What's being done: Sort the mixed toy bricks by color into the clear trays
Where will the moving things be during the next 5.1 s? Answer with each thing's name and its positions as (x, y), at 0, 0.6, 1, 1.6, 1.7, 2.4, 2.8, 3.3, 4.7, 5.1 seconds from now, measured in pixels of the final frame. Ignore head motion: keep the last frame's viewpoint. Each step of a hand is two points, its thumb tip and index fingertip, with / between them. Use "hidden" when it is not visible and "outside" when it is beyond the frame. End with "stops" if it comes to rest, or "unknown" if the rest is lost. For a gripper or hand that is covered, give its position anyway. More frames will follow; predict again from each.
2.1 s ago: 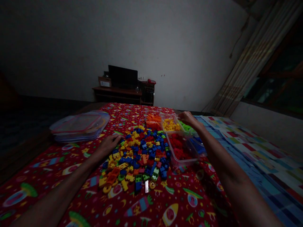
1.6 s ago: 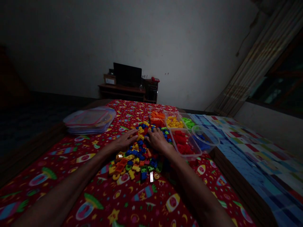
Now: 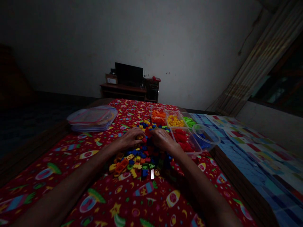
left hand: (144, 141)/(145, 139) (134, 135)/(141, 131) (135, 136)/(136, 131) (130, 142)/(130, 136) (130, 141)/(130, 137) (143, 135)/(143, 129) (141, 133)/(141, 130) (135, 142)/(135, 138) (139, 133)/(139, 133) (136, 132)/(137, 133)
right hand: (153, 138)/(151, 139) (150, 140)/(148, 141) (176, 121)/(174, 117) (201, 120)/(200, 120) (198, 117)/(196, 117) (146, 140)/(141, 129) (152, 137)/(148, 134) (153, 137)/(150, 138) (175, 112)/(175, 110) (156, 130)/(153, 131)

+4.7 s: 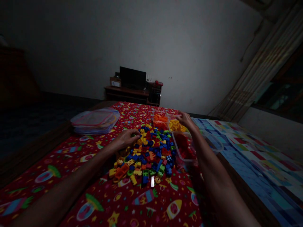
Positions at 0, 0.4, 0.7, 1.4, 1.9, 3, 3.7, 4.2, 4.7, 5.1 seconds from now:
left hand: (140, 137)/(140, 137) (137, 136)/(138, 136) (140, 143)/(142, 139) (147, 137)/(144, 141) (146, 142)/(149, 141) (140, 128)/(138, 133) (131, 125)/(131, 128) (136, 137)/(137, 136) (138, 149)/(140, 148) (145, 143)/(148, 140)
right hand: (177, 117)/(177, 114) (158, 135)/(155, 135) (147, 146)/(144, 148) (147, 143)/(146, 140) (153, 135)/(155, 137) (171, 125)/(170, 128) (113, 178)/(112, 175) (155, 141)/(153, 136) (154, 144)/(153, 141) (154, 145)/(153, 143)

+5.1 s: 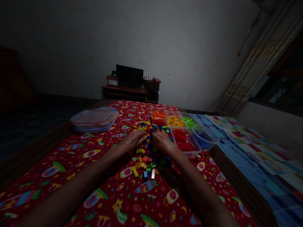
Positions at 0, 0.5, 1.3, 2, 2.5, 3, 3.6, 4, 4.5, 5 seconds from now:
left hand: (144, 138)/(147, 136) (150, 132)/(147, 138) (143, 133)/(144, 132) (145, 143)/(147, 142) (150, 135)/(149, 136) (143, 128)/(139, 132) (142, 135)/(142, 135) (140, 135)/(143, 131) (144, 134)/(143, 128) (148, 135)/(148, 130)
right hand: (153, 140)/(153, 139) (151, 135)/(150, 132) unknown

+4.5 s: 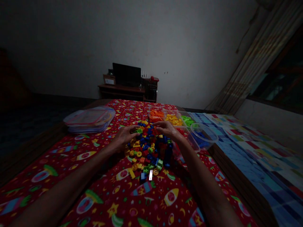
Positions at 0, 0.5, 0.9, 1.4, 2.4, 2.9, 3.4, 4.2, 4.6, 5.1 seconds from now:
left hand: (141, 134)/(141, 127) (145, 135)/(146, 129) (144, 137)/(145, 133) (146, 133)/(143, 124) (139, 132)/(143, 130) (137, 130)/(140, 128) (134, 131)/(137, 129) (141, 136)/(139, 136) (142, 132)/(140, 132) (143, 138)/(145, 135)
right hand: (155, 129)/(151, 127) (153, 128)/(154, 131) (156, 122)/(154, 120) (149, 129)/(146, 127) (191, 119)/(189, 120) (178, 117)/(175, 122) (154, 137)/(148, 134) (149, 137)/(151, 137) (150, 137)/(151, 133) (150, 138)/(144, 133)

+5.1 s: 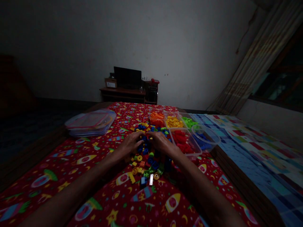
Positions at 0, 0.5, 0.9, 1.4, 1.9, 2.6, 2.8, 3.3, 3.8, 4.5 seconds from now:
blue toy brick: hidden (150, 133) (189, 120) hidden hidden hidden hidden hidden hidden hidden
blue toy brick: hidden hidden hidden hidden hidden (147, 135) (149, 133) (197, 119) hidden hidden
left hand: (143, 141)/(145, 137) (142, 132)/(142, 133) (136, 142)/(139, 140) (138, 138)/(141, 137) (140, 150)/(142, 149) (148, 139)/(144, 143) (151, 138)/(148, 141) (141, 134)/(139, 133) (136, 143)/(140, 139) (139, 139)/(138, 139)
right hand: (150, 141)/(144, 136) (149, 137)/(146, 133) (186, 123)/(186, 122) (189, 121)/(187, 122) (150, 148)/(147, 148) (150, 144)/(143, 138) (151, 141)/(146, 136) (198, 121)/(196, 118) (186, 121)/(183, 120) (147, 138)/(145, 137)

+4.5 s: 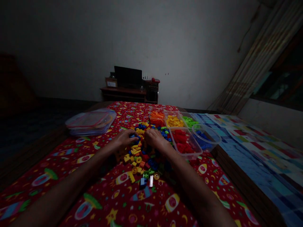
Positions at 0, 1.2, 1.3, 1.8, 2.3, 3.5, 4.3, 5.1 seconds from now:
blue toy brick: (133, 136) (142, 127) (165, 118) hidden hidden hidden hidden hidden
left hand: (139, 138)/(137, 138) (139, 125)/(142, 126) (136, 125)/(138, 124) (125, 145)/(127, 140) (124, 151)/(129, 147) (136, 140)/(136, 141) (126, 149)/(127, 149) (140, 127)/(139, 128)
right hand: (147, 137)/(145, 136) (151, 128)/(150, 130) (164, 121)/(164, 123) (203, 128)/(204, 128) (143, 141)/(142, 142) (139, 147)/(135, 138) (144, 136)/(143, 131) (148, 133)/(146, 130)

